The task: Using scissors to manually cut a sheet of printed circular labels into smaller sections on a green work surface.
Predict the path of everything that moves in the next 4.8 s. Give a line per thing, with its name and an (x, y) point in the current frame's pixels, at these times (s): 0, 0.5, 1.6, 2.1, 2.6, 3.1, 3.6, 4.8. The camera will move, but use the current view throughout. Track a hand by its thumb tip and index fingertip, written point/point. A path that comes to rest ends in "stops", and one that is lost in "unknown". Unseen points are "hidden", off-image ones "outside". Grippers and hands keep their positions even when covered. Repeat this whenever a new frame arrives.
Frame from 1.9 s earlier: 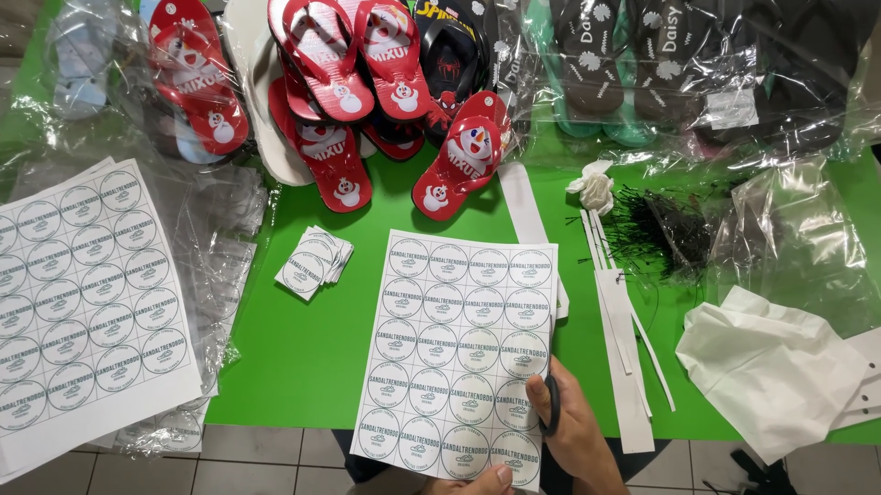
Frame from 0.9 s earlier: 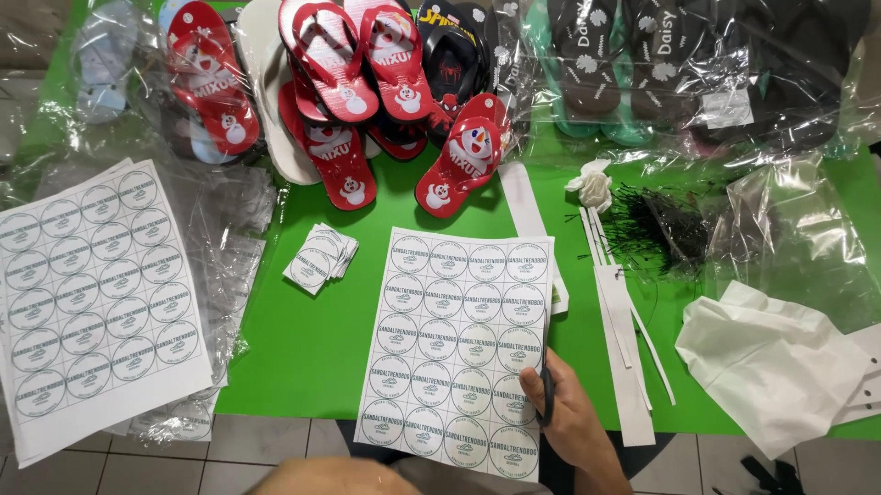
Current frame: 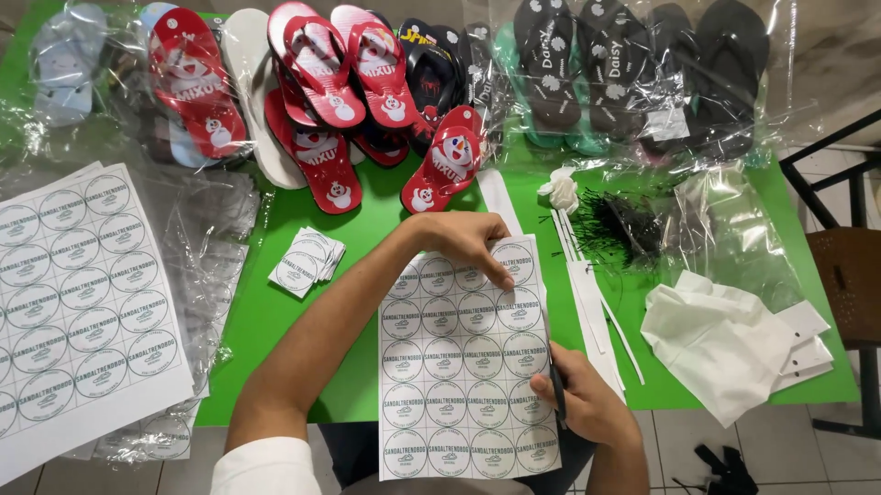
left hand: (509, 290)/(495, 278) (502, 287)/(499, 283) (505, 289)/(508, 285) (505, 290)/(507, 288) (505, 291)/(506, 289) stops
right hand: (530, 377)/(511, 357) (527, 372)/(507, 353) (531, 369)/(526, 376) (530, 367)/(530, 377) (529, 367)/(533, 378) (530, 366)/(532, 376) (530, 364)/(533, 375) (530, 363)/(513, 359)

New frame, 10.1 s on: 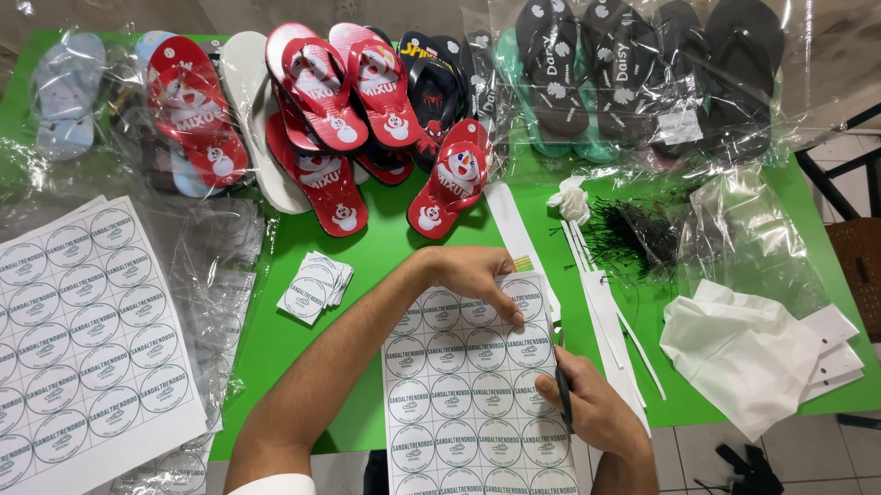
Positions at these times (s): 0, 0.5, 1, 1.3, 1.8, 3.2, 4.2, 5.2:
right hand: (535, 376)/(549, 388) (534, 374)/(531, 382) (532, 370)/(535, 379) stops

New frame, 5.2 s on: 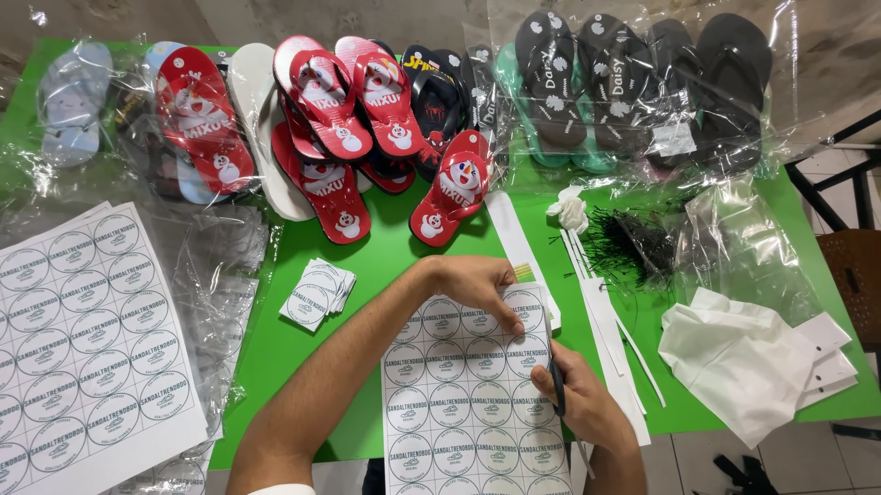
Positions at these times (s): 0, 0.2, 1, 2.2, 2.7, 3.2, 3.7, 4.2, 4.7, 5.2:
left hand: (519, 337)/(511, 332) (520, 336)/(510, 332) (519, 336)/(516, 333) (531, 325)/(489, 300) (533, 323)/(487, 306) (533, 325)/(488, 302) (533, 325)/(489, 308) (532, 327)/(492, 320) (531, 329)/(499, 331) (530, 328)/(498, 332)

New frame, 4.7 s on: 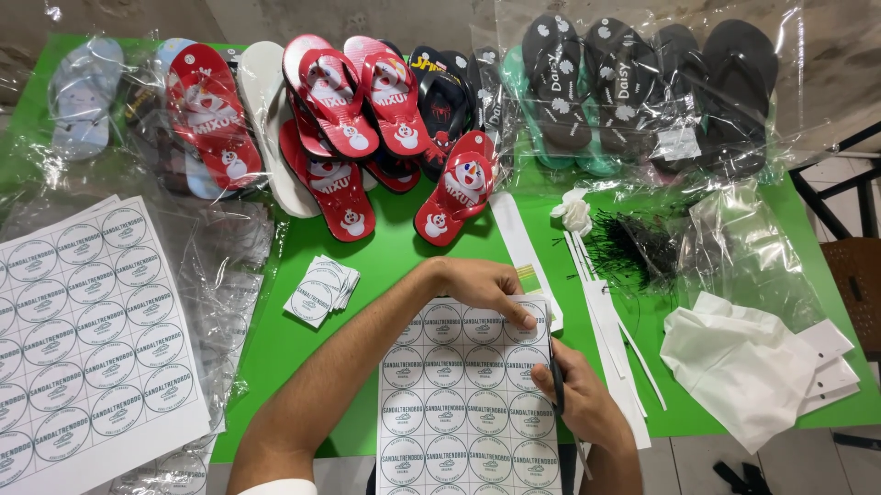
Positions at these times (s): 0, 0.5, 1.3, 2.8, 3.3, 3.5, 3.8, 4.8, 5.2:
sheet of printed circular labels: (467, 410) (466, 410) (465, 411) (461, 415) (458, 416) (458, 415) (489, 404) (636, 293) (619, 253)
black-handled scissors: (556, 370) (554, 369) (553, 367) (550, 367) (550, 359) (550, 361) (586, 354) (712, 389) (684, 372)
left hand: (533, 328)/(501, 331) (532, 328)/(501, 332) (532, 330)/(502, 332) (530, 335)/(505, 339) (530, 336)/(497, 334) (530, 335)/(503, 336) (529, 322)/(494, 315) (486, 256)/(539, 268) (516, 235)/(537, 224)
right hand: (534, 366)/(537, 376) (531, 363)/(537, 375) (531, 363)/(530, 370) (528, 361)/(516, 359) (529, 356)/(526, 361) (522, 358)/(523, 356) (553, 353)/(572, 348) (720, 361)/(732, 341) (676, 347)/(683, 345)

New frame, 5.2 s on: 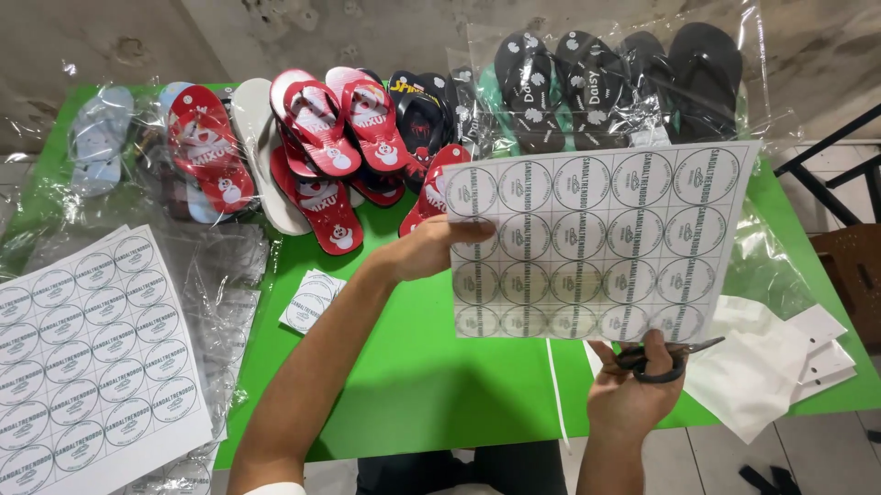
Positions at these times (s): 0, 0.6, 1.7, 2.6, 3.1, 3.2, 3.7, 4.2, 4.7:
sheet of printed circular labels: (589, 245) (588, 227) (455, 258) (409, 253) (403, 243) (401, 244) (406, 246) stops
black-handled scissors: (663, 357) (658, 355) (579, 333) (561, 352) (530, 364) (526, 365) stops
left hand: (487, 233)/(511, 223) (397, 182)/(518, 207) (493, 299)/(495, 301) (490, 297)/(512, 331) (502, 305)/(511, 302) (504, 304)/(510, 299) (504, 300)/(512, 311) stops
right hand: (654, 333)/(662, 331) (644, 321)/(668, 312) (553, 317)/(557, 300) (541, 346)/(535, 352) (508, 367)/(512, 379) (503, 367)/(509, 380) stops

